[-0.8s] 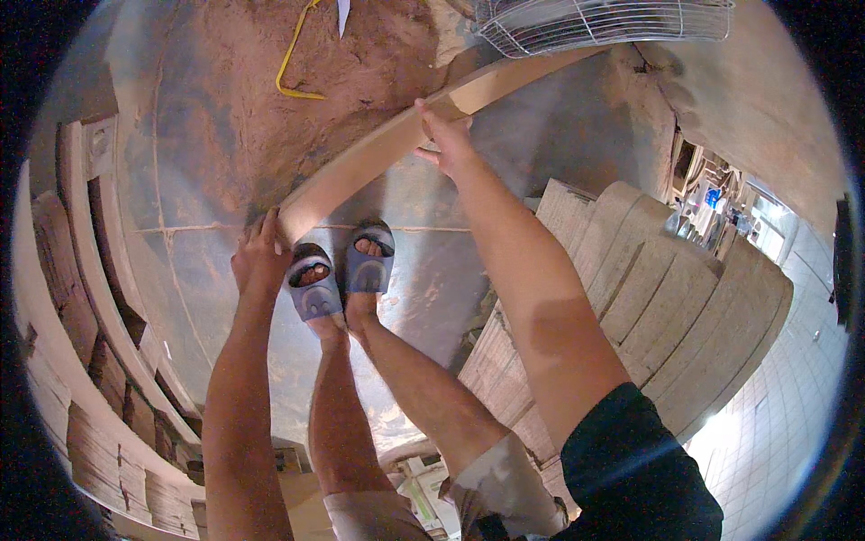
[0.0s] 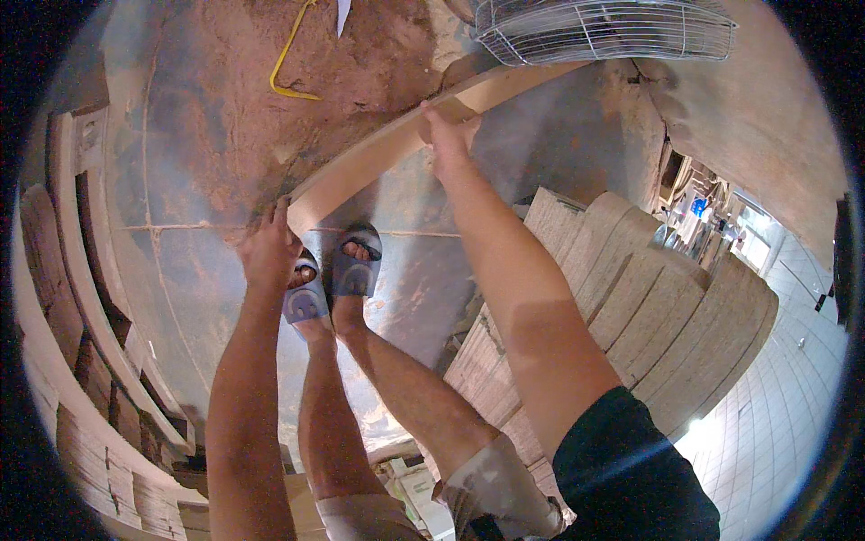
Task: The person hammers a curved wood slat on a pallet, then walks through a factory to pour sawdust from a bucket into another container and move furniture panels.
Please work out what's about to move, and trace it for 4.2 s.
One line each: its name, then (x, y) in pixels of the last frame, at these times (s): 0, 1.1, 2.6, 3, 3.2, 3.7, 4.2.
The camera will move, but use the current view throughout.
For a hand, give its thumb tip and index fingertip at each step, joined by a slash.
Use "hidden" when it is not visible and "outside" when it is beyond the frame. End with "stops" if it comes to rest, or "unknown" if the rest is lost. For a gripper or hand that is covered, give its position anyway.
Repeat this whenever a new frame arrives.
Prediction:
long wooden plank: (427, 122) (465, 108) stops
left hand: (284, 241)/(280, 202) (281, 253)/(261, 212) unknown
right hand: (417, 106)/(457, 108) (399, 198)/(408, 172) (565, 416)/(568, 374) (519, 422)/(509, 401) (467, 385)/(473, 387) (181, 14)/(214, 13) unknown

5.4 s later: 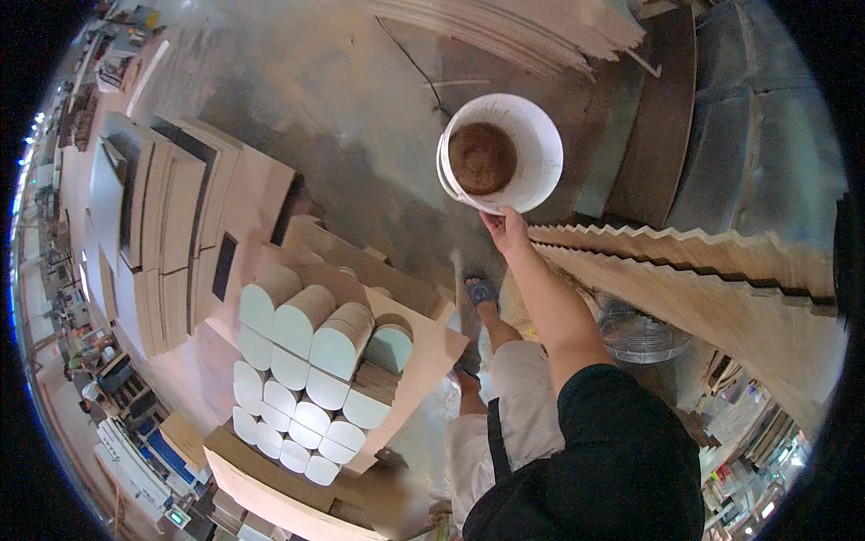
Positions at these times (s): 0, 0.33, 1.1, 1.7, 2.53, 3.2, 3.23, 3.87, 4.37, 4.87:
white bucket with sawdust: (499, 154) (471, 155) (450, 251) (511, 356) (516, 465) (479, 519) (480, 521) (452, 515) (452, 526) (449, 536)
white plastic bucket: hidden hidden hidden hidden hidden hidden hidden hidden (588, 419) (475, 299)
left hand: (417, 487)/(415, 486) (426, 469)/(424, 466) (439, 475)/(435, 467) (380, 427)/(377, 417) (401, 383)/(397, 383) unknown
right hand: (501, 205)/(496, 200) (485, 209)/(479, 205) (491, 287)/(489, 280) (518, 388)/(523, 381) (472, 472)/(488, 465) (459, 502)/(462, 503) (459, 504)/(462, 504) (433, 503)/(434, 503) (440, 519)/(437, 514) (426, 528)/(436, 527)

